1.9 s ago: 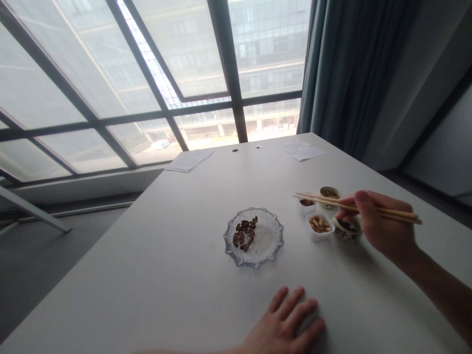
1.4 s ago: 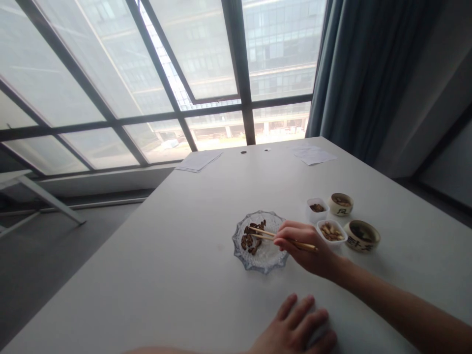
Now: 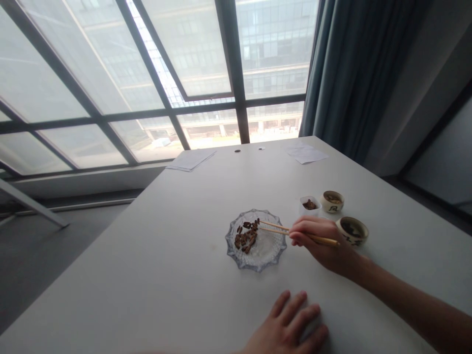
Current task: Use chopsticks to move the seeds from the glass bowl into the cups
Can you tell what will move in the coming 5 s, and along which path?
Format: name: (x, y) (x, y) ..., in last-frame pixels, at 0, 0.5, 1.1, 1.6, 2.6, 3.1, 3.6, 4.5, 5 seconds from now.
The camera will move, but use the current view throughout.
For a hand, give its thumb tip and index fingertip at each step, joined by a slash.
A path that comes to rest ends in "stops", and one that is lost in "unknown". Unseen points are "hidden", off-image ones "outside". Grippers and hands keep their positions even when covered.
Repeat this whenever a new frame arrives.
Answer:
pair of wooden chopsticks: (295, 233) (287, 235) (361, 217) (306, 228) (354, 219) (308, 235) (284, 231) (328, 232) (281, 239)
right hand: (292, 236)/(292, 244) (282, 234)/(283, 247) (359, 212)/(354, 219) (303, 225)/(297, 235) (351, 216)/(341, 222) (304, 230)/(299, 241) (279, 226)/(279, 240) (323, 228)/(317, 234) (276, 241)/(275, 250)

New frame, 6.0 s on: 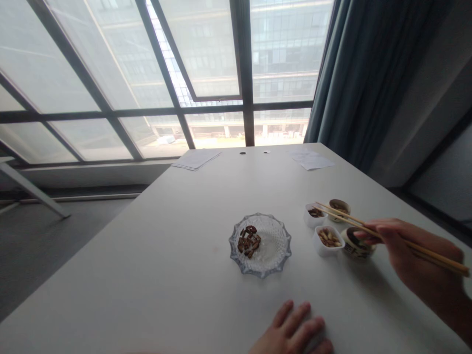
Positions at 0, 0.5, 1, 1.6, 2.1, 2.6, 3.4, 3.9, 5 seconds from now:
pair of wooden chopsticks: (382, 236) (281, 255) (280, 253) (378, 229) (297, 258) (283, 254) (377, 224) (293, 256) (333, 244)
right hand: (377, 226)/(366, 227) (279, 266)/(276, 270) (279, 261)/(273, 266) (372, 223)/(360, 222) (294, 255)/(287, 266) (283, 245)/(278, 262) (367, 215)/(359, 215) (288, 256)/(286, 269) (329, 239)/(321, 243)

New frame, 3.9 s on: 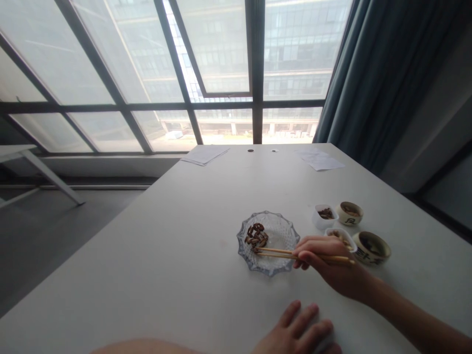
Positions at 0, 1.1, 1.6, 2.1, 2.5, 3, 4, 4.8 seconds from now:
pair of wooden chopsticks: (304, 256) (348, 247) (312, 248) (318, 250) (322, 255) (400, 225) (315, 245) (394, 226)
right hand: (299, 255)/(296, 268) (344, 242)/(335, 245) (308, 241)/(307, 258) (315, 239)/(313, 255) (320, 241)/(317, 261) (397, 208)/(387, 218) (312, 234)/(307, 243) (388, 210)/(382, 218)

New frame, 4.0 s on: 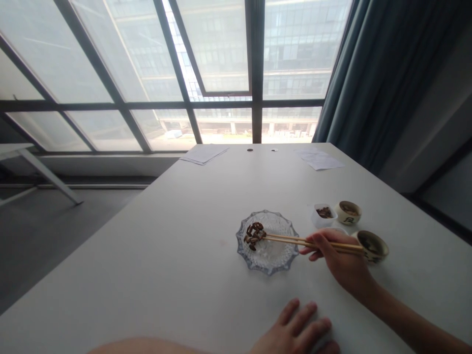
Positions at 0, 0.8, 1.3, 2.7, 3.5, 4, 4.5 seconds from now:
pair of wooden chopsticks: (313, 244) (392, 225) (323, 238) (368, 230) (305, 234) (388, 227) (324, 233)
right hand: (310, 233)/(306, 242) (387, 209)/(380, 217) (326, 228)/(316, 239) (367, 221)/(357, 223) (301, 225)/(295, 232) (388, 216)/(384, 222) (323, 225)/(314, 231)

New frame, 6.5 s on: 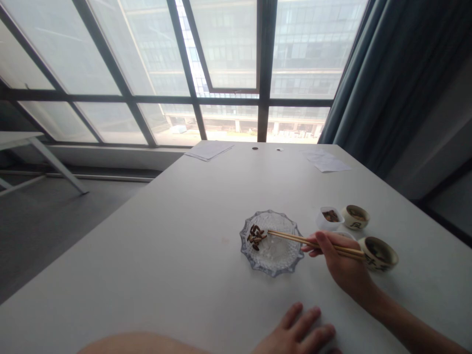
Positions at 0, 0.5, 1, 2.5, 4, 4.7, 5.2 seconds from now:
pair of wooden chopsticks: (314, 243) (403, 235) (310, 239) (395, 233) (295, 239) (404, 239) (303, 240)
right hand: (314, 233)/(306, 239) (402, 221)/(394, 224) (307, 232)/(299, 242) (399, 223)/(389, 225) (291, 241)/(289, 253) (400, 229)/(392, 230) (298, 237)/(292, 244)

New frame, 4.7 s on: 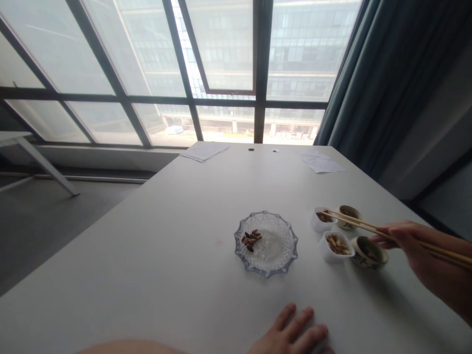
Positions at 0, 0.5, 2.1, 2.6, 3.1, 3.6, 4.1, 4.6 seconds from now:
pair of wooden chopsticks: (392, 238) (296, 240) (295, 235) (294, 231) (352, 233) (369, 241) (293, 237) (375, 227)
right hand: (389, 228)/(382, 230) (291, 237)/(286, 245) (295, 230)/(287, 240) (292, 225)/(288, 235) (349, 222)/(341, 225) (363, 232)/(353, 233) (290, 233)/(286, 243) (376, 220)/(368, 221)

